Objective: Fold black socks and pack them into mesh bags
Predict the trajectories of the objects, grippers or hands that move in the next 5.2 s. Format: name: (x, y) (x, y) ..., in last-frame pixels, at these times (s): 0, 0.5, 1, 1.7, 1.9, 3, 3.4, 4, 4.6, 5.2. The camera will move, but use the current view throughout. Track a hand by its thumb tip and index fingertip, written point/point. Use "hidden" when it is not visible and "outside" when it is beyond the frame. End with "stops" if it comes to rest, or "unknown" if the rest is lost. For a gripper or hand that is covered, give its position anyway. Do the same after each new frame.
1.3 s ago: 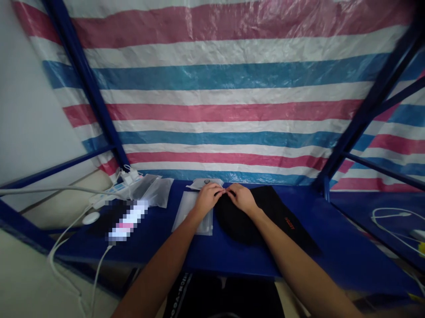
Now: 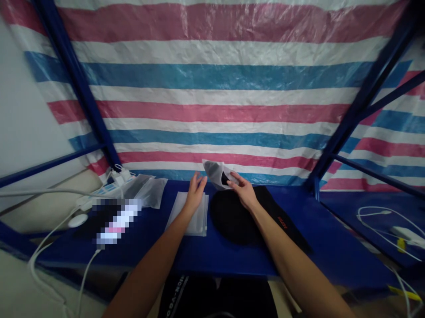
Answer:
translucent plastic zip bag: (218, 173) (218, 180) (203, 178) (214, 179) (214, 178) (204, 173) (208, 180) (208, 181) (211, 182) (187, 189)
black fabric piece: (220, 175) (224, 181) (226, 181) (236, 177) (236, 177) (228, 180) (226, 183) (210, 197) (217, 193) (234, 177)
left hand: (206, 178)/(203, 172) (206, 179)/(206, 181) (195, 175)/(195, 181) (213, 189)/(211, 178) (213, 191)/(207, 173) (192, 173)/(187, 167) (202, 178)/(201, 177) (207, 182)/(211, 181) (207, 181)/(209, 182) (180, 165)/(181, 166)
right hand: (228, 182)/(229, 174) (225, 187)/(223, 186) (230, 183)/(226, 184) (236, 177)/(235, 178) (237, 177)/(235, 177) (227, 190)/(228, 178) (231, 191)/(228, 179) (220, 204)/(210, 187) (225, 198)/(217, 184) (233, 182)/(234, 179)

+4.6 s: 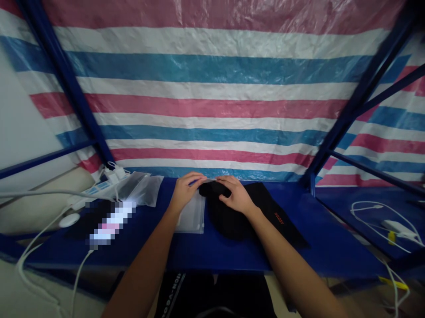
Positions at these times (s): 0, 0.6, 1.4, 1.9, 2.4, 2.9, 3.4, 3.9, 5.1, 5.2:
translucent plastic zip bag: (207, 179) (183, 186) (188, 215) stops
black fabric piece: (214, 190) (231, 174) (227, 176) (247, 188) (246, 203) (252, 211) stops
translucent plastic zip bag: (149, 190) (149, 190) (149, 190) (149, 190) (149, 190) (149, 190) (149, 190) (153, 183) (190, 182) (189, 183)
left hand: (203, 179)/(206, 179) (176, 162)/(176, 163) (214, 173)/(217, 170) (223, 170)/(225, 172) (227, 180)/(224, 176) (233, 235)/(245, 237) (162, 177)/(153, 177) (173, 180)/(174, 179) (210, 183)/(213, 183) (210, 185)/(213, 183)
right hand: (222, 195)/(214, 181) (230, 179)/(231, 176) unknown

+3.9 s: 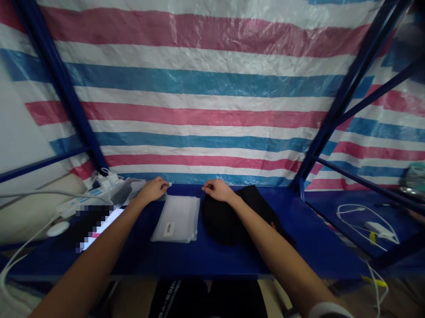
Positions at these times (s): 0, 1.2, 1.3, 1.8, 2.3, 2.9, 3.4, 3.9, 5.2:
translucent plastic zip bag: (147, 190) (184, 189) (183, 189) (199, 187) (200, 185) (204, 179) (206, 184) (202, 181) (194, 181)
left hand: (168, 187)/(169, 186) (204, 190)/(207, 189) (204, 192)/(207, 190) (184, 182)/(186, 183) (190, 182)/(194, 177) (194, 179)/(194, 173) (194, 180)/(196, 181) (188, 179)/(190, 178) (193, 182)/(192, 174)
right hand: (203, 189)/(202, 191) (208, 191)/(204, 189) (208, 192)/(205, 191) (220, 184)/(219, 186) (212, 187)/(208, 181) (210, 184)/(209, 182) (206, 189)/(205, 188) (206, 189)/(206, 188) (211, 197)/(205, 183)

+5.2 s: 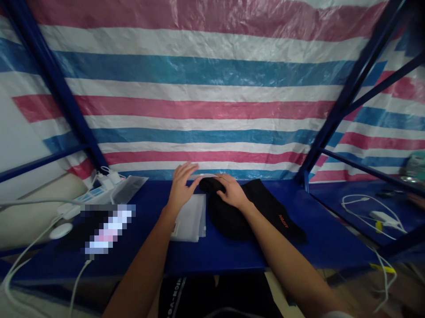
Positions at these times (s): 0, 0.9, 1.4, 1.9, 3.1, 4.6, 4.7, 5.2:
translucent plastic zip bag: (201, 176) (201, 179) (181, 186) (191, 216) stops
black fabric piece: (211, 185) (208, 188) (222, 177) (213, 176) (247, 202) (254, 210) stops
translucent plastic zip bag: (131, 187) (131, 187) (131, 187) (131, 187) (131, 187) (146, 180) (154, 179) (204, 182)
left hand: (199, 177)/(199, 169) (197, 178)/(202, 177) (161, 162)/(163, 164) (205, 182)/(208, 176) (231, 184)/(226, 183) (156, 176)/(153, 174) (164, 174)/(164, 174) (197, 181)/(198, 179)
right hand: (218, 191)/(211, 178) (217, 193)/(207, 179) (218, 181)/(222, 171) (219, 177)/(219, 165) (268, 177)/(270, 176) (212, 180)/(206, 180) (209, 181)/(203, 177) (214, 182)/(210, 180)

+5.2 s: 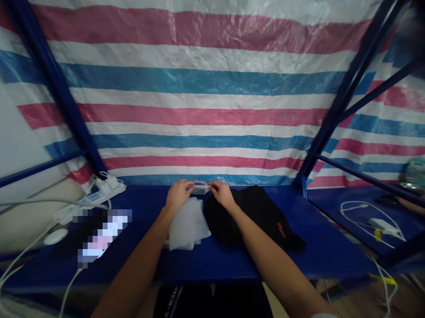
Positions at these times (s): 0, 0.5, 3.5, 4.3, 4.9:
translucent plastic zip bag: (200, 188) (185, 187) (193, 189) (199, 187) (199, 189)
left hand: (194, 186)/(195, 184) (203, 195)/(206, 193) unknown
right hand: (211, 187)/(207, 185) (205, 194)/(203, 193) (214, 190)/(211, 186) (217, 186)/(212, 186) (209, 192)/(204, 192)

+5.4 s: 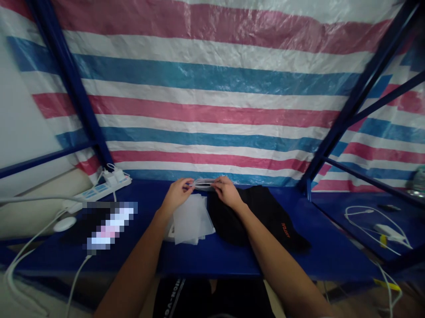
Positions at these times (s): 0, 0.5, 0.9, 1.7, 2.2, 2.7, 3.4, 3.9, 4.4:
translucent plastic zip bag: (203, 184) (203, 170) (209, 177) (182, 170) (196, 173) (186, 178) (193, 183) (192, 177) (186, 197)
black fabric piece: (203, 187) (204, 172) (208, 179) (217, 174) (213, 176) (204, 184) (194, 198) (209, 183) (223, 178)
left hand: (194, 186)/(195, 182) (194, 179)/(199, 180) (196, 181)/(197, 180) (178, 174)/(176, 175) (191, 180)/(191, 175) (187, 176)/(185, 170) (195, 187)/(197, 189) (180, 174)/(181, 174) (179, 169)/(177, 169)
right hand: (215, 187)/(209, 186) (216, 176)/(215, 169) (211, 182)/(208, 183) (219, 177)/(215, 177) (214, 182)/(213, 178) (211, 191)/(206, 179) (208, 200)/(194, 189) (218, 189)/(211, 178) (223, 174)/(224, 172)

